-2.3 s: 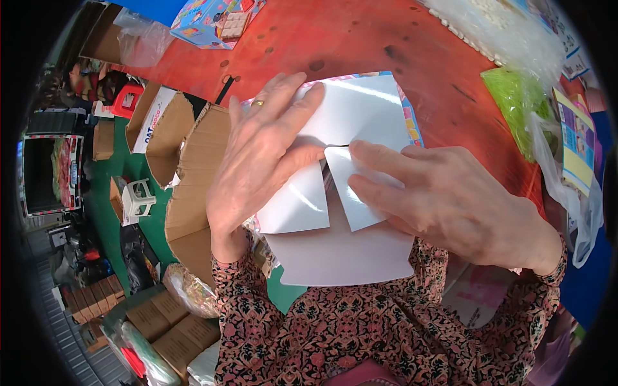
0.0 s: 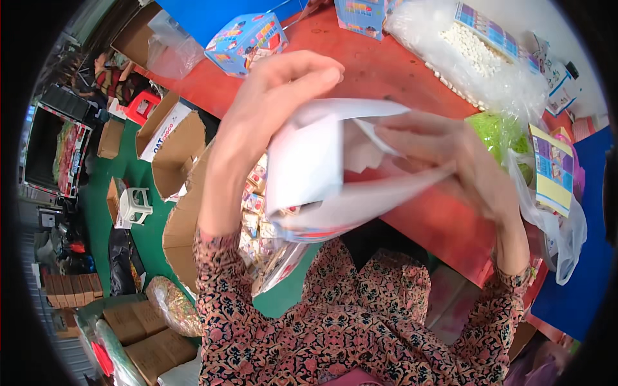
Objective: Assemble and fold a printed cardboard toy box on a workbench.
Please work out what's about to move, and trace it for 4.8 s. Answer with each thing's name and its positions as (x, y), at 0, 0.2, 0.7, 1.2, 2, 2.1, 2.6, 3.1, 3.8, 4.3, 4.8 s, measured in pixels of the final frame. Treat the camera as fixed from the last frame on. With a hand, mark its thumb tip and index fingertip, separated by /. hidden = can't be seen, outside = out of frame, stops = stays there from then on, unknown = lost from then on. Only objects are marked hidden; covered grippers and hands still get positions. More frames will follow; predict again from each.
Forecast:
printed cardboard box with white flaps: (343, 169) (348, 179) (353, 190) (342, 200) (345, 208) (345, 209) (344, 207) (344, 210) (344, 210) (343, 206) (338, 202)
left hand: (338, 79)/(342, 81) (269, 150)/(254, 99) (329, 196)/(290, 123) (317, 208)/(290, 131) (320, 225)/(320, 187) (318, 228)/(321, 191) (317, 216)/(322, 185) (310, 220)/(323, 189) (309, 223)/(320, 190) (311, 228)/(316, 191) (311, 219)/(317, 194)
right hand: (410, 167)/(390, 145) (427, 195)/(406, 169) (411, 223)/(397, 204) (396, 242)/(372, 220) (395, 244)/(374, 223) (395, 244)/(373, 223) (397, 243)/(375, 222) (389, 227)/(368, 216) (346, 184)/(325, 146) (354, 185)/(335, 155) (338, 186)/(332, 148)

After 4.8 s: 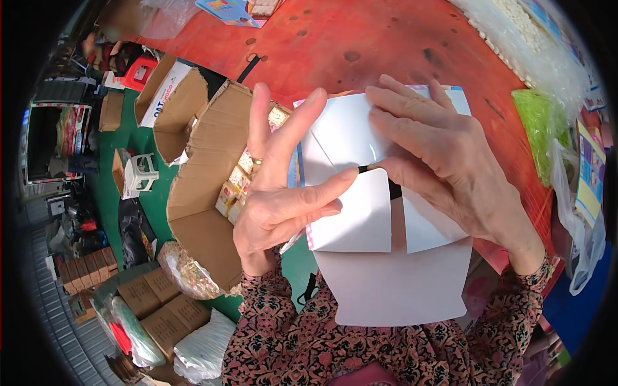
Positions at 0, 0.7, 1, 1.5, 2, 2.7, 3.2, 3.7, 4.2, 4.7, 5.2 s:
printed cardboard box with white flaps: (386, 193) (385, 190) (379, 195) (385, 190) (382, 191) (387, 190) (392, 185) (391, 182) (392, 183) (392, 181) (396, 178)
left hand: (346, 212)/(359, 182) (329, 200)/(349, 183) (332, 203)/(360, 185) (343, 182)/(362, 158) (361, 165)/(369, 107) (377, 175)/(369, 106) (379, 170)/(373, 101) (379, 165)/(377, 100) (377, 158)/(382, 97) (381, 146)/(386, 96) (376, 147)/(402, 105)
right hand: (388, 171)/(380, 115) (393, 155)/(373, 117) (393, 150)/(368, 115) (400, 188)/(394, 91) (398, 195)/(392, 65) (464, 187)/(474, 68) (421, 260)/(430, 216) (429, 255)/(442, 211) (456, 228)/(463, 198) (492, 253)/(469, 228) (430, 283)/(438, 244)

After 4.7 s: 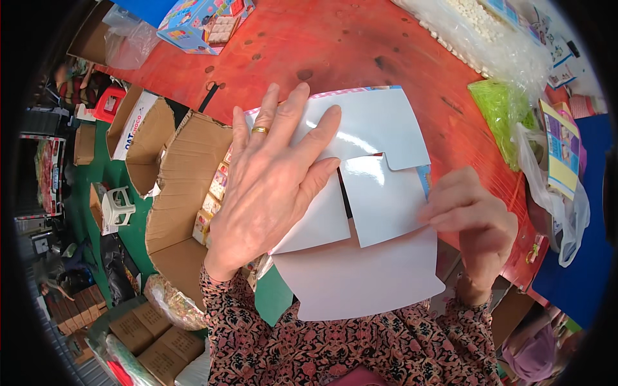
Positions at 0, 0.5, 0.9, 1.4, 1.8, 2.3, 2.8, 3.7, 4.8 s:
printed cardboard box with white flaps: (346, 193) (347, 190) (344, 195) (347, 190) (349, 186) (349, 180) (354, 165) (364, 151) (350, 180)
left hand: (331, 162)/(331, 113) (326, 163)/(347, 120) unknown
right hand: (452, 248)/(426, 228) (394, 285)/(398, 247) (452, 279)/(402, 262) (409, 234)/(425, 203) (413, 235)/(421, 202) (414, 233)/(416, 188) (430, 204)/(423, 170) (452, 187)/(454, 157) (422, 230)/(370, 185)

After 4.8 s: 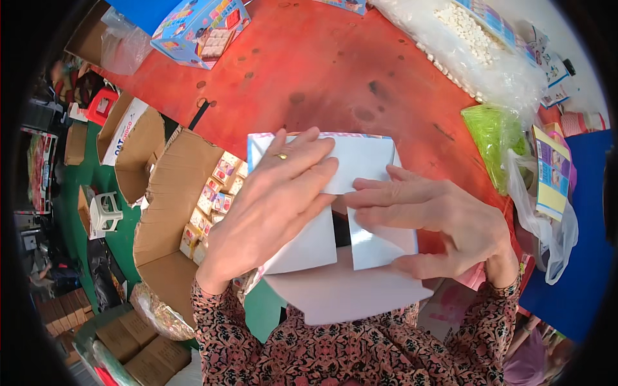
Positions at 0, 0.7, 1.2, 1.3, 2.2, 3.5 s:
printed cardboard box with white flaps: (340, 217) (342, 218) (336, 226) (338, 227) (327, 241) (401, 176)
left hand: (324, 200)/(332, 163) (326, 194)/(333, 170) (326, 211)/(335, 186) (323, 214)/(333, 189) (293, 200)/(268, 152) (411, 156)/(375, 100)
right hand: (409, 265)/(360, 223) (367, 221)/(365, 187) (372, 203)/(388, 156) (373, 211)/(382, 163) (356, 216)/(387, 156) (439, 120)/(442, 99)

